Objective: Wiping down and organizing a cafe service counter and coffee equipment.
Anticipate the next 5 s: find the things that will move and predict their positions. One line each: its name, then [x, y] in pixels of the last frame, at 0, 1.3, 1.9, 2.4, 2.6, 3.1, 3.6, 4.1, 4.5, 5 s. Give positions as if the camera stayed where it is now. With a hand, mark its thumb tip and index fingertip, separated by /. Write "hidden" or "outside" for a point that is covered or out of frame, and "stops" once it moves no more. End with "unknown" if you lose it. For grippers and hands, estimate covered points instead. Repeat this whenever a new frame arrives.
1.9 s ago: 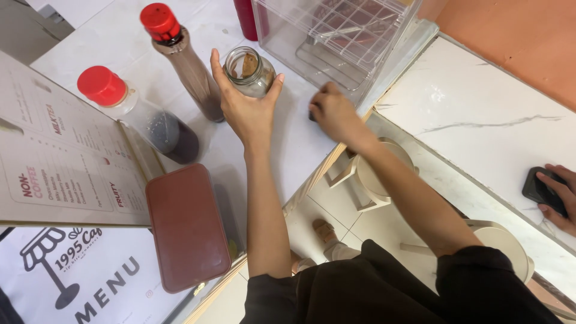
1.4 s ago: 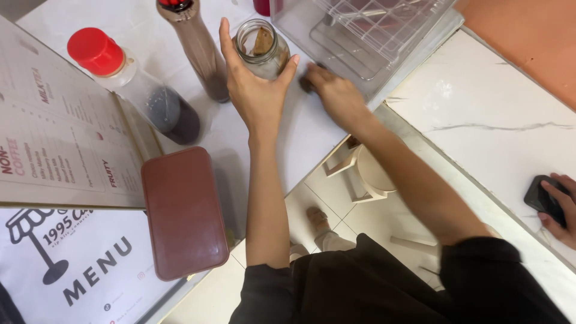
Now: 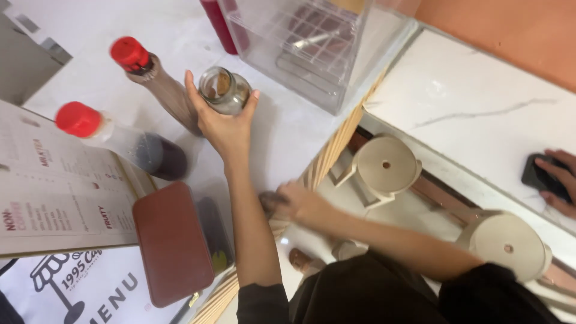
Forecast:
small open glass jar: [225, 91] [251, 97] [257, 95] [251, 88] [239, 96] [244, 85] [269, 98] [277, 96] stops
dark gray cloth: [271, 202] [427, 20] [434, 4] [353, 117] [277, 92] [369, 123] outside outside outside [435, 0]
left hand: [258, 93]/[185, 69] [289, 99]/[233, 62] [294, 95]/[240, 60] [288, 87]/[221, 58] [275, 89]/[208, 71] [280, 85]/[213, 67] [300, 101]/[246, 61] [306, 101]/[257, 58] stops
right hand: [274, 197]/[275, 185] [434, 23]/[424, 20] [443, 8]/[433, 6] [367, 126]/[352, 112] [294, 108]/[281, 89] [386, 128]/[375, 120] outside outside outside [434, 6]/outside

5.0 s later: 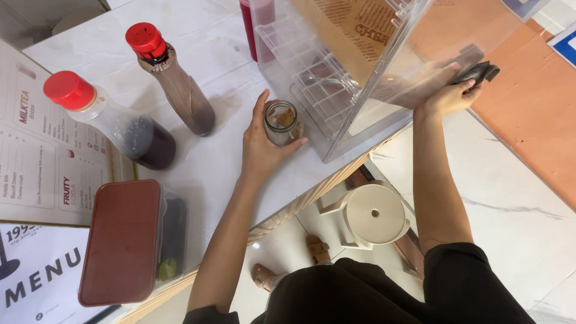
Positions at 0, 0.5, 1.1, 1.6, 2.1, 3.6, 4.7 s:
small open glass jar: [284, 123] [262, 116] [255, 121] stops
dark gray cloth: [477, 75] [474, 84] [419, 113] [421, 114] [416, 111] [410, 109] [421, 80]
pink squeeze bottle with white cap: [255, 27] [255, 27] [255, 27] [257, 13] [248, 22] [192, 129] [201, 151]
clear acrylic display case: [364, 63] [364, 63] [364, 63] [364, 63] [364, 63] [364, 63] [371, 45]
left hand: [304, 142]/[265, 89] [291, 132]/[233, 87] [251, 15]/outside [253, 4]/outside outside [211, 95]/[128, 72] [321, 115]/[311, 85]
right hand: [474, 81]/[479, 69] [473, 88]/[476, 78] [419, 117]/[428, 108] [417, 122]/[426, 113] [411, 121]/[422, 113] [408, 115]/[418, 105] [427, 72]/[439, 60]

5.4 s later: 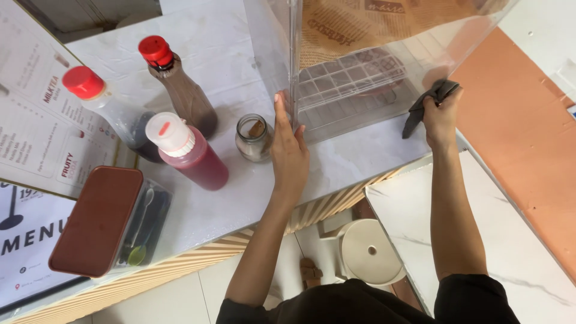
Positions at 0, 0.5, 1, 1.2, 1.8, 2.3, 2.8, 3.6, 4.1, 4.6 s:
dark gray cloth: [427, 103] [407, 74] [385, 86] [375, 105] [346, 159] [376, 122] [390, 86] [374, 150] [415, 49] [430, 74]
clear acrylic display case: [364, 54] [347, 32] [313, 65] [313, 65] [313, 65] [313, 65] [313, 65] [313, 65] [313, 65] [345, 65]
left hand: [298, 127]/[275, 96] [279, 91]/[258, 43] [279, 98]/[260, 53] [299, 120]/[280, 88] [267, 184]/[254, 160] [265, 184]/[256, 167] [261, 180]/[257, 169] [278, 187]/[275, 179] [239, 77]/[200, 63] [264, 89]/[221, 71]
right hand: [428, 99]/[443, 85] [407, 69]/[421, 58] [382, 97]/[385, 90] [314, 155]/[305, 153] [359, 164]/[348, 161] [370, 136]/[363, 130] [383, 101]/[372, 96] [397, 152]/[388, 147] [417, 52]/[417, 34] [428, 75]/[420, 65]

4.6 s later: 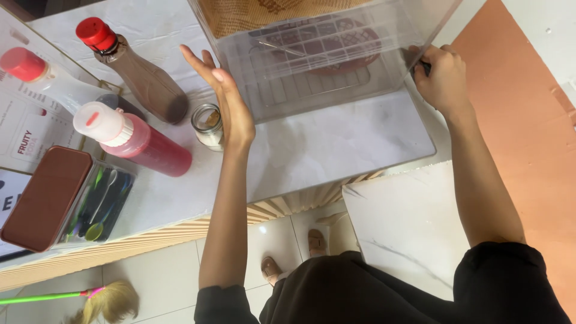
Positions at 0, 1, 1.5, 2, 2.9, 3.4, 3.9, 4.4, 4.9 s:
dark gray cloth: [423, 66] [466, 107] [458, 107] [386, 170] [257, 209] [203, 162] [213, 160] [210, 159] [207, 158]
pink squeeze bottle with white cap: [137, 141] [137, 141] [137, 141] [137, 141] [137, 141] [133, 122] [168, 72] [158, 72] [158, 72]
clear acrylic display case: [320, 50] [370, 84] [351, 66] [299, 59] stops
left hand: [214, 74]/[178, 49] [231, 173]/[199, 121] [232, 165]/[209, 120] [203, 121]/[210, 131] [226, 129]/[207, 98] [175, 140]/[76, 129] [208, 97]/[129, 72] [152, 78]/[98, 57] [157, 58]/[118, 52]
right hand: [420, 66]/[412, 55] [466, 105]/[465, 109] [461, 107]/[462, 104] [405, 166]/[402, 160] [268, 217]/[256, 213] [218, 175]/[205, 168] stops

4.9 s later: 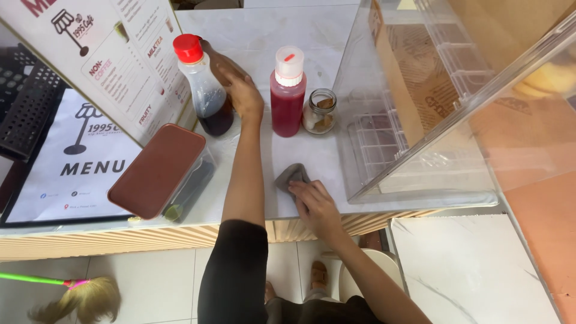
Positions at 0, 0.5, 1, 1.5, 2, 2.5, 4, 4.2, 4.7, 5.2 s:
dark gray cloth: [292, 177] [293, 180] [298, 178] [290, 169] [296, 170] [295, 168] [306, 171] [294, 207] [315, 205] [315, 203]
brown sauce bottle with red cap: [225, 67] [246, 89] [260, 142] [255, 127] [287, 102] [274, 81] stops
clear container with brown lid: [162, 173] [162, 173] [162, 173] [162, 173] [162, 173] [162, 173] [162, 173] [173, 173] [221, 168] [242, 108]
left hand: [250, 77]/[219, 66] [266, 112]/[255, 95] [275, 168]/[227, 137] [270, 165]/[251, 131] [293, 137]/[273, 103] [233, 97]/[185, 79] [211, 192]/[181, 181] [186, 208]/[123, 192] [229, 200]/[180, 172] [263, 138]/[219, 124]
right hand: [299, 196]/[293, 187] [300, 199]/[294, 190] [302, 181]/[299, 166] [293, 155]/[292, 127] [302, 152]/[300, 143] [301, 150]/[296, 141] [316, 163]/[324, 139] [308, 199]/[312, 184] [328, 197]/[328, 189] [325, 192]/[322, 187]

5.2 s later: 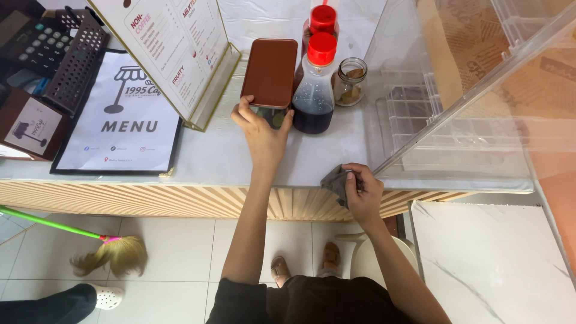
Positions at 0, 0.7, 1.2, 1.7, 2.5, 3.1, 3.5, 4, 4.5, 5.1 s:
dark gray cloth: [337, 183] [321, 147] [324, 145] [330, 141] [272, 154] [355, 187] [353, 198] [348, 195] [222, 194] [188, 184]
gold-framed menu stand: [171, 52] [171, 52] [161, 54] [123, 105] [141, 130] [267, 95] [318, 83] [309, 98] stops
left hand: [289, 113]/[246, 97] [179, 93]/[135, 89] [175, 122]/[184, 120] [160, 190]/[178, 198] [141, 216]/[160, 213] [212, 155]/[226, 151] [248, 128]/[257, 122] [237, 166]/[219, 154] [190, 238]/[183, 228] [96, 210]/[92, 208]
right hand: [349, 172]/[346, 167] [327, 126]/[342, 100] [331, 125]/[346, 101] [340, 122]/[346, 114] [262, 158]/[270, 143] [350, 188]/[358, 177] [348, 203]/[357, 192] [342, 202]/[349, 189] [226, 205]/[217, 190] [205, 196]/[192, 183]

